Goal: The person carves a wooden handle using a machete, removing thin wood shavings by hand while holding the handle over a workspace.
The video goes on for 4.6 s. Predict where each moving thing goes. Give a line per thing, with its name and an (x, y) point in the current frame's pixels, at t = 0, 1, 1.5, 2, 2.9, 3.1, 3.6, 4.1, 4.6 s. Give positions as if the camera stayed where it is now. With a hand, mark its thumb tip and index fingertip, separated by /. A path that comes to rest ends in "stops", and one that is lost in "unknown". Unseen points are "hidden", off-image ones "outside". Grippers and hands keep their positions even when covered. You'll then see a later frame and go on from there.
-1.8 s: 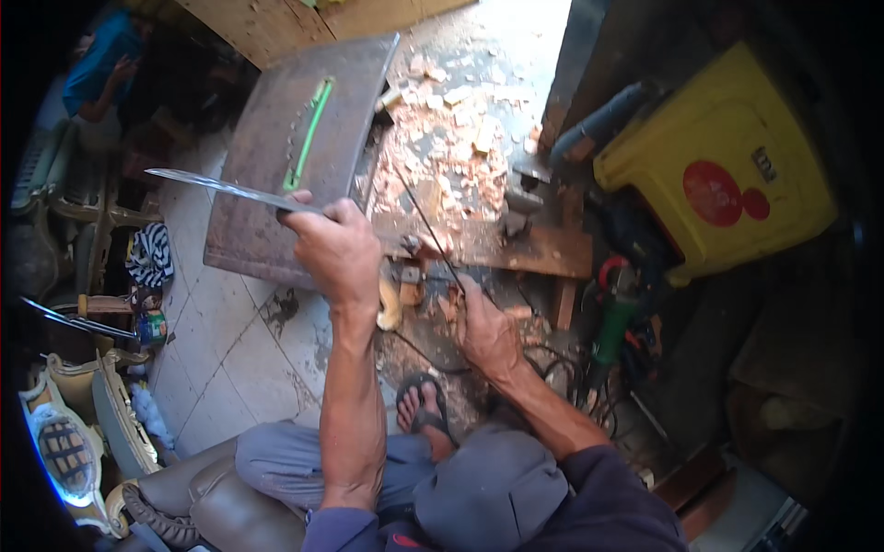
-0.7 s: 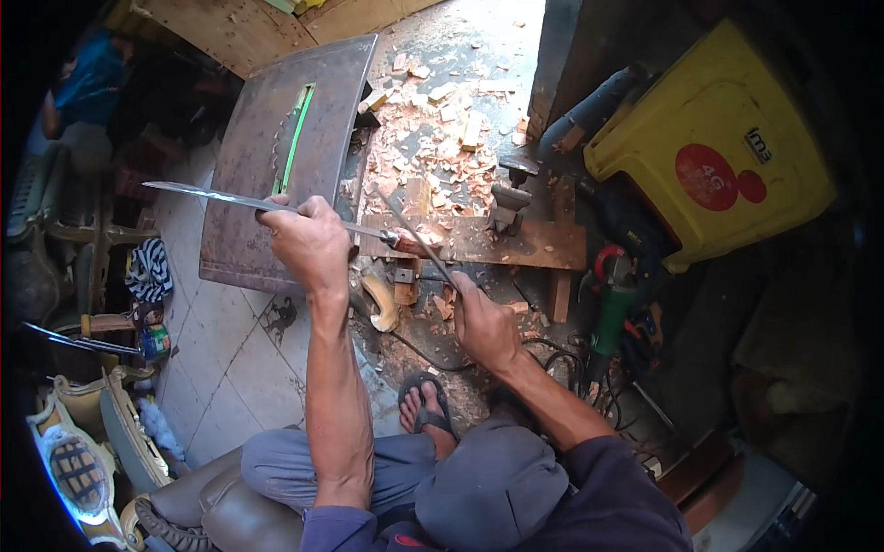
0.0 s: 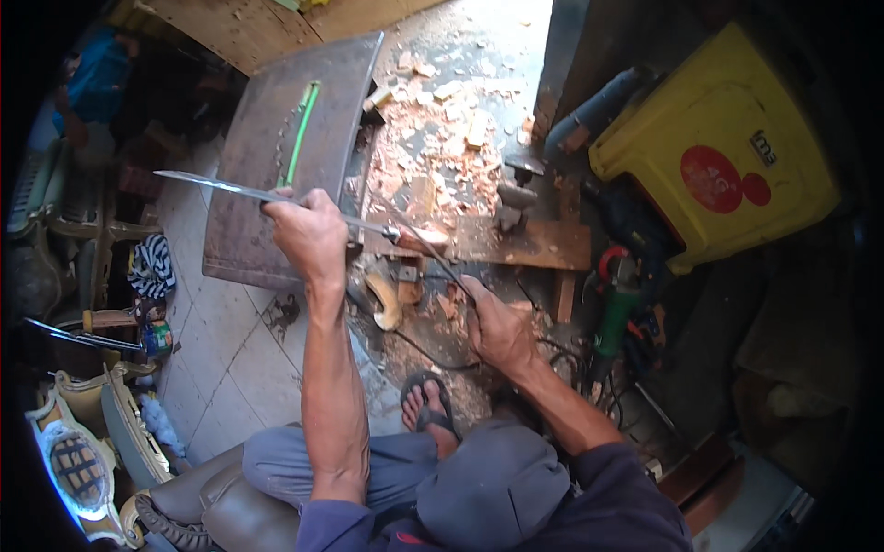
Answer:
long knife with carved reddish wooden handle: (301, 206) (305, 205) (304, 198) (302, 197) (325, 251) (336, 246) (340, 258) (347, 263) (407, 283)
dark machete: (434, 254) (429, 259) (436, 256) (443, 254) (493, 269) (497, 272) (533, 271) (606, 290) hidden
left hand: (309, 201)/(291, 201) (308, 192)/(288, 193) (311, 196)/(296, 193) (314, 193)/(297, 189) (322, 243)/(318, 229) (314, 236)/(321, 237) (302, 253)/(310, 253) (294, 297)/(306, 286) (353, 305)/(366, 293)
right hand: (470, 308)/(469, 279) (471, 311)/(469, 285) (477, 310)/(475, 282) (481, 308)/(479, 277) (504, 315)/(503, 294) (509, 319)/(508, 300) (539, 322)/(543, 299) (585, 298)/(613, 270) (532, 275)/(523, 233)

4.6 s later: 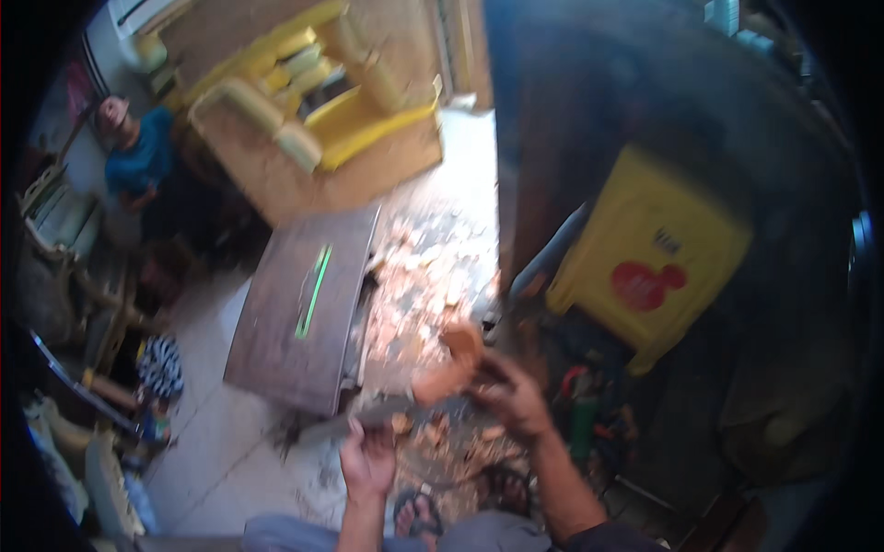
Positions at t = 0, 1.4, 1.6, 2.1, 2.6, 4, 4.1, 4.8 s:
long knife with carved reddish wooden handle: (394, 402) (546, 404) (494, 438) (584, 416) (489, 403) (330, 419) (321, 423) (323, 423)
dark machete: hidden hidden hidden hidden (438, 388) (540, 369) (537, 371) (540, 360)
wooden plank base with small vise: hidden hidden hidden (459, 408) (451, 376) (436, 386) stops
left hand: (351, 420)/(362, 411) (420, 367)/(417, 348) (439, 380)/(430, 348) (415, 456)/(392, 409) (430, 433)/(395, 396) (226, 419)/(237, 406) (226, 416)/(238, 402) (215, 412)/(239, 398)
right hand: (484, 389)/(478, 362) (462, 427)/(487, 394) (424, 465)/(447, 400) (654, 441)/(655, 405) (503, 437)/(516, 374) (526, 410)/(550, 383) (527, 412)/(550, 386) (539, 398)/(547, 391)

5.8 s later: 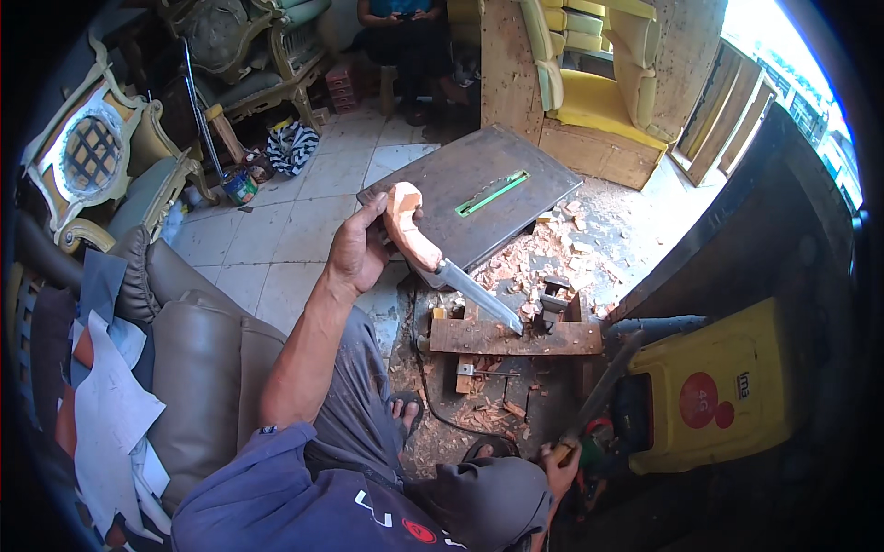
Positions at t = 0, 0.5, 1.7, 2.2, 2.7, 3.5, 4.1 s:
long knife with carved reddish wooden handle: (447, 273) (457, 265) (473, 261) (501, 236) (495, 227) (500, 229) (492, 219)
dark machete: (597, 397) (589, 374) (560, 336) (559, 342) (557, 352) stops
left hand: (373, 196)/(398, 194) (384, 201)/(393, 196) (412, 174)/(436, 170) (463, 138)/(485, 141) (461, 130)/(480, 143) (471, 130)/(491, 137) (465, 127)/(481, 144)
right hand: (548, 445)/(558, 440) (564, 411)/(560, 407) (535, 384)/(539, 367) (534, 393)/(537, 377) (532, 399)/(535, 383) stops

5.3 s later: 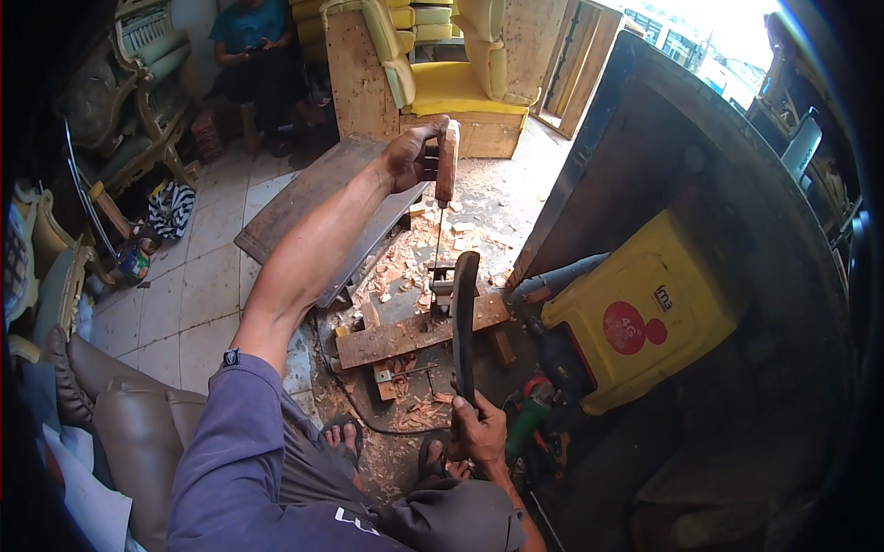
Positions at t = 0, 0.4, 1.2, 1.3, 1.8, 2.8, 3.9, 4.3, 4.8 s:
long knife with carved reddish wooden handle: (442, 211) (442, 215) (450, 230) (451, 230) (441, 236) (454, 309) (334, 243) (335, 246) (340, 247)
dark machete: (463, 352) (464, 349) (470, 348) (477, 349) (477, 348) (536, 318) (490, 202) (461, 270) (486, 294)
left hand: (444, 115)/(454, 133) (445, 118)/(455, 137) (467, 200)/(472, 192) (464, 204)/(472, 194) (462, 215)/(472, 203) (486, 314)/(472, 273) (325, 237)/(307, 216) (319, 264)/(298, 231) (333, 268)/(310, 234)
right hand: (456, 401)/(453, 390) (457, 400)/(453, 393) (460, 399)/(456, 390) (464, 400)/(462, 388) (465, 395)/(461, 384) (505, 350)/(510, 337) (431, 260)/(439, 228) (355, 328)/(370, 298) (363, 325)/(379, 292)

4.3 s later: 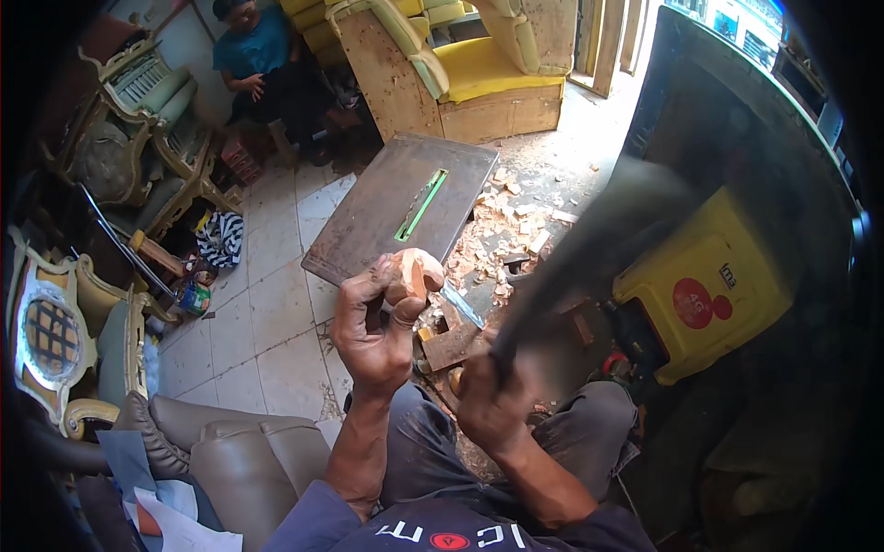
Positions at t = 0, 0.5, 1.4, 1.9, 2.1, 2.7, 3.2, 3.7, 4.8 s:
dark machete: (552, 283) (579, 306) (474, 267) (489, 269) (445, 264) (442, 267) (578, 327) (434, 263) (542, 274)
left hand: (419, 301)/(388, 270) (433, 303)/(401, 271) (441, 303)/(407, 276) (447, 307)/(414, 284) (452, 314)/(418, 289) (433, 310)/(402, 285) (421, 302)/(398, 285) (426, 310)/(399, 287) (423, 315)/(400, 297)
right hand: (459, 351)/(469, 321) (468, 348)/(480, 317) (464, 349)/(472, 317) (472, 343)/(479, 311) (464, 346)/(471, 311) (457, 339)/(455, 317) (471, 348)/(476, 319) (449, 338)/(447, 315) (457, 346)/(455, 317)

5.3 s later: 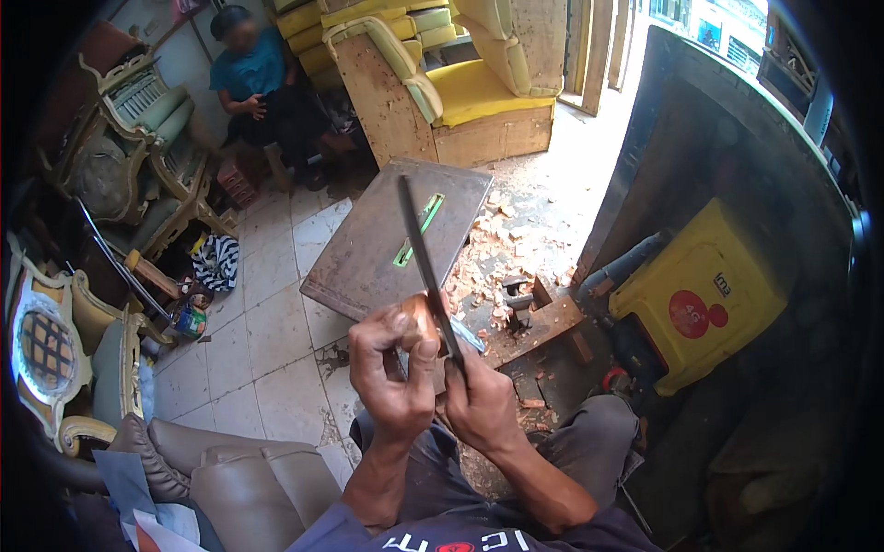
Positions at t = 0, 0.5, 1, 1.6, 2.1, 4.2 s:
long knife with carved reddish wooden handle: (427, 317) (433, 313) (423, 322) (426, 324) (436, 322) (479, 376)
dark machete: (432, 293) (498, 290) (446, 304) (441, 299) (428, 305) (523, 380)
left hand: (428, 343)/(404, 325) (428, 344)/(402, 325) (424, 346)/(398, 330) (430, 349)/(402, 332) (423, 350)/(398, 333) (472, 405)/(444, 358)
right hand: (452, 367)/(452, 338) (458, 375)/(463, 339) (455, 366)/(451, 337) (453, 370)/(454, 333) (455, 368)/(454, 336) (507, 461)/(514, 422)

